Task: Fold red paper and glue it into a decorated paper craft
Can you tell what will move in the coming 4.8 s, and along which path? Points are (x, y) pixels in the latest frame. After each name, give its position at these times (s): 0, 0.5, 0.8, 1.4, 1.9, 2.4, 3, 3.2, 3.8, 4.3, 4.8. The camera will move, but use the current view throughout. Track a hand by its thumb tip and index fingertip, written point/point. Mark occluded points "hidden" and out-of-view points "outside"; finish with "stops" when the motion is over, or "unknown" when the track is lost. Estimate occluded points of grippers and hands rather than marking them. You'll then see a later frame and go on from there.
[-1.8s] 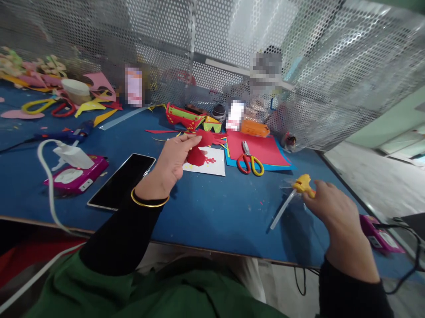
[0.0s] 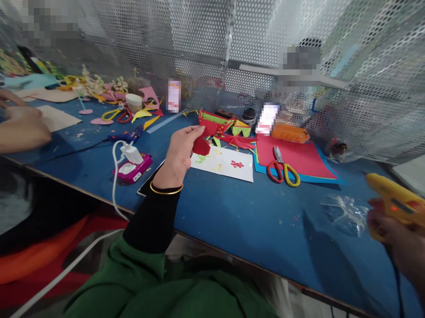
folded red paper piece: (204, 139) (231, 164) (240, 175) (247, 184) (250, 186) (246, 177) stops
yellow hot glue gun: hidden (324, 163) (292, 170) (274, 174) (289, 180) (287, 185) stops
left hand: (205, 127)/(205, 129) (236, 153)/(237, 157) (245, 167)/(246, 171) (250, 178)/(254, 179) (254, 187)/(254, 186) (249, 172)/(252, 173) (249, 172)/(252, 176) stops

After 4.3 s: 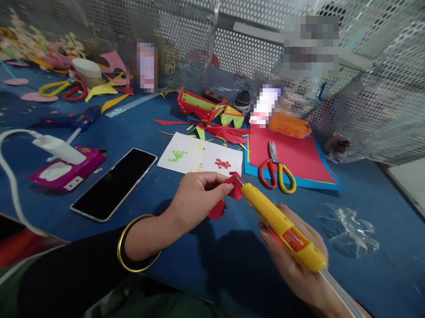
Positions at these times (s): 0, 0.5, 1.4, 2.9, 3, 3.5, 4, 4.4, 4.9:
yellow hot glue gun: (282, 226) (284, 226) (284, 225) (283, 225) (283, 225) (285, 227) (290, 230) (299, 235) (288, 228)
right hand: (260, 228)/(263, 230) (262, 227)/(265, 232) (261, 226)/(265, 231) (261, 225)/(270, 234) (261, 225)/(270, 236) (261, 229)/(268, 234) (266, 229)/(271, 234) (276, 233)/(274, 233) (266, 228)/(269, 232)

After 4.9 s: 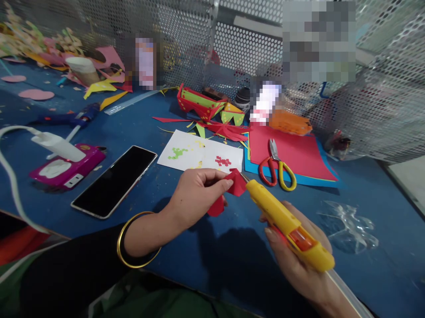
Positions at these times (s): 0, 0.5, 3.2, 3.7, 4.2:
folded red paper piece: (228, 189) (227, 189) (166, 155) (147, 165) (151, 170)
yellow hot glue gun: (288, 224) (286, 225) (368, 223) stops
left hand: (235, 181)/(237, 185) (234, 182)/(238, 188) (172, 143)/(169, 140) (149, 153)/(150, 154) (154, 158)/(156, 162)

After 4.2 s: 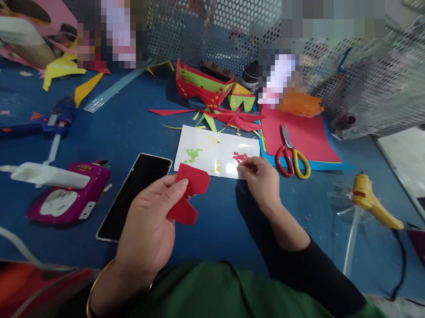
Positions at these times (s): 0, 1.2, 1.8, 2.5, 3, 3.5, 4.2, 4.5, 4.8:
folded red paper piece: (189, 192) (210, 192) (274, 198) (273, 207) (276, 203) (277, 204) (276, 203) (276, 204) (275, 207)
tiny yellow paper square: hidden hidden (301, 199) (280, 200) (283, 196) (284, 197) (291, 197) (289, 196) (282, 198)
left hand: (190, 178)/(189, 180) (219, 184)/(206, 171) (277, 198)/(278, 198) (281, 203)/(281, 205) (287, 199)/(283, 202) (287, 200)/(283, 203) (284, 199)/(279, 201) (282, 199)/(270, 187) (286, 202)/(281, 197)
right hand: (242, 167)/(240, 166) (255, 168)/(252, 170) (313, 195)/(307, 198) (288, 198)/(282, 200) (291, 197)/(286, 199) (290, 198)/(286, 200) (298, 197)/(294, 201) (296, 197)/(293, 201) (289, 197)/(287, 200)

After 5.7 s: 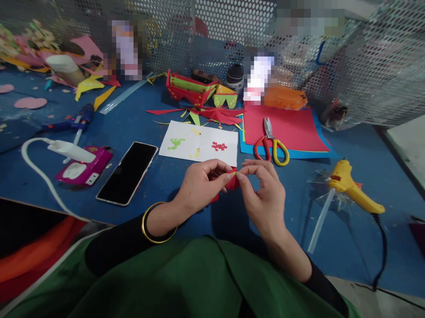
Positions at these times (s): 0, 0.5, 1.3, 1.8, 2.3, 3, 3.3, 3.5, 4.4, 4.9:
folded red paper piece: (228, 183) (229, 184) (221, 183) (220, 183) (219, 184) (222, 181) (226, 178) stops
yellow hot glue gun: (350, 185) (350, 185) (350, 185) (350, 185) (350, 185) (350, 185) (350, 185) (350, 185) (344, 180) (401, 179)
tiny yellow paper square: (235, 173) (233, 170) (229, 165) (228, 166) (227, 166) (232, 166) (233, 164) (229, 160) stops
right hand: (242, 173)/(239, 176) (241, 174)/(241, 175) (238, 172)/(245, 163) (237, 175)/(243, 163) (237, 175)/(241, 164) (240, 173)/(246, 162) (241, 170)/(247, 160) (252, 180)/(261, 163) (337, 186)/(343, 190) (368, 187)/(364, 179)

